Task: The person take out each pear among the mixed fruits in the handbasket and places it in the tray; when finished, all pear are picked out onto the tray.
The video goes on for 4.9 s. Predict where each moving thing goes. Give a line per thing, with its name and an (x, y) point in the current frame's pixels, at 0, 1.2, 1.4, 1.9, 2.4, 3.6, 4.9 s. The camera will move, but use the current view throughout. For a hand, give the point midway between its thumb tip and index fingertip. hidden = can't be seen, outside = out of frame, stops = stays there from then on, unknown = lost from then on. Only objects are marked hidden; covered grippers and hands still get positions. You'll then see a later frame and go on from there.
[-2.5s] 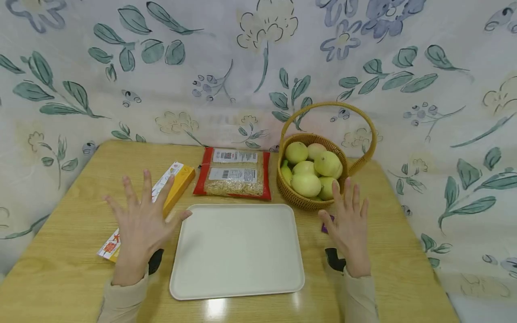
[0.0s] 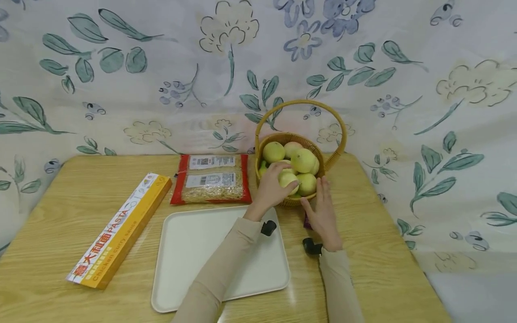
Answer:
yellow-green pear: (288, 182) (270, 186) (261, 193) (260, 213) (265, 216) stops
left hand: (290, 175) (272, 185) (264, 193) (263, 213) (266, 216) (274, 196) (297, 152)

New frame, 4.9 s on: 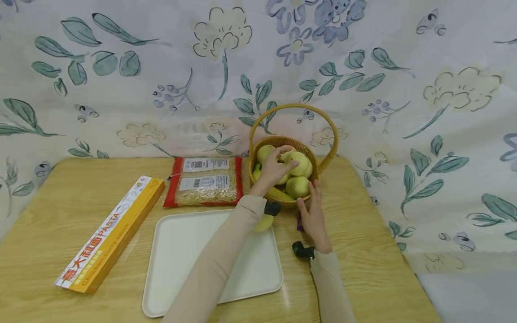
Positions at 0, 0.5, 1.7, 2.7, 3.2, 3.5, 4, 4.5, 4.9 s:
yellow-green pear: (297, 163) (297, 163) (282, 165) (234, 186) (227, 209) (226, 212) stops
left hand: (290, 155) (295, 157) (279, 158) (231, 177) (227, 200) (226, 205) (227, 204) (227, 194) (250, 177)

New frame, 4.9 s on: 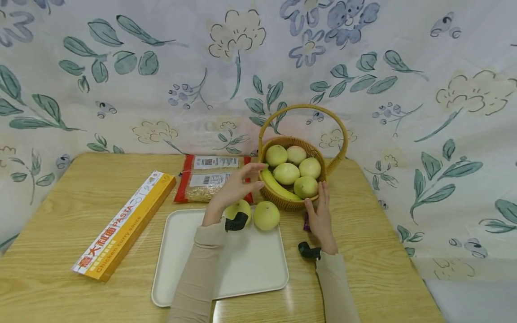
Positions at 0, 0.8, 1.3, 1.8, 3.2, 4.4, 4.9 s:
yellow-green pear: (305, 187) (305, 187) (306, 186) (307, 187) (301, 180) (253, 185) (214, 193)
left hand: (260, 175) (299, 170) (304, 172) (312, 181) (301, 173) (252, 175) (210, 182)

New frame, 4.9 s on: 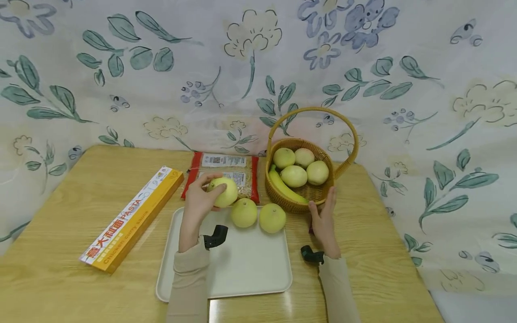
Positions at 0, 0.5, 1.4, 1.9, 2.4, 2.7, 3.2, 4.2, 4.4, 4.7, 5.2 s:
yellow-green pear: (223, 192) (216, 209) (219, 214) stops
left hand: (219, 181) (216, 196) (234, 171) (265, 153) (279, 152) (282, 153) (286, 153) (297, 168) (298, 174) (299, 177) (300, 165)

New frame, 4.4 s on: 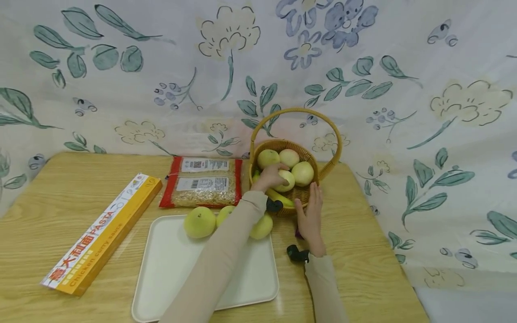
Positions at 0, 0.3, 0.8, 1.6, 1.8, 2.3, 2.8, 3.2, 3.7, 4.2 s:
pale yellow-green pear: (283, 180) (283, 181) (283, 171) (266, 178) (258, 180) (202, 192) (154, 217) (156, 227) (165, 230) (165, 230)
left hand: (283, 176) (283, 179) (284, 167) (266, 173) (258, 176) (202, 186) (155, 211) (158, 219) (158, 205) (198, 182)

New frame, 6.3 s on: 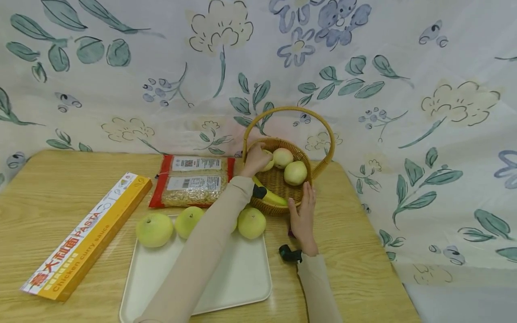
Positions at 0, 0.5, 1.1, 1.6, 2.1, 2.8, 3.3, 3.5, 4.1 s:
yellow-green pear: (264, 161) (270, 171) (275, 170) (274, 170) (265, 192) (259, 208) (250, 231) (251, 240) (253, 251)
left hand: (263, 150) (269, 167) (277, 166) (276, 165) (266, 187) (259, 205) (252, 229) (254, 238) (253, 251)

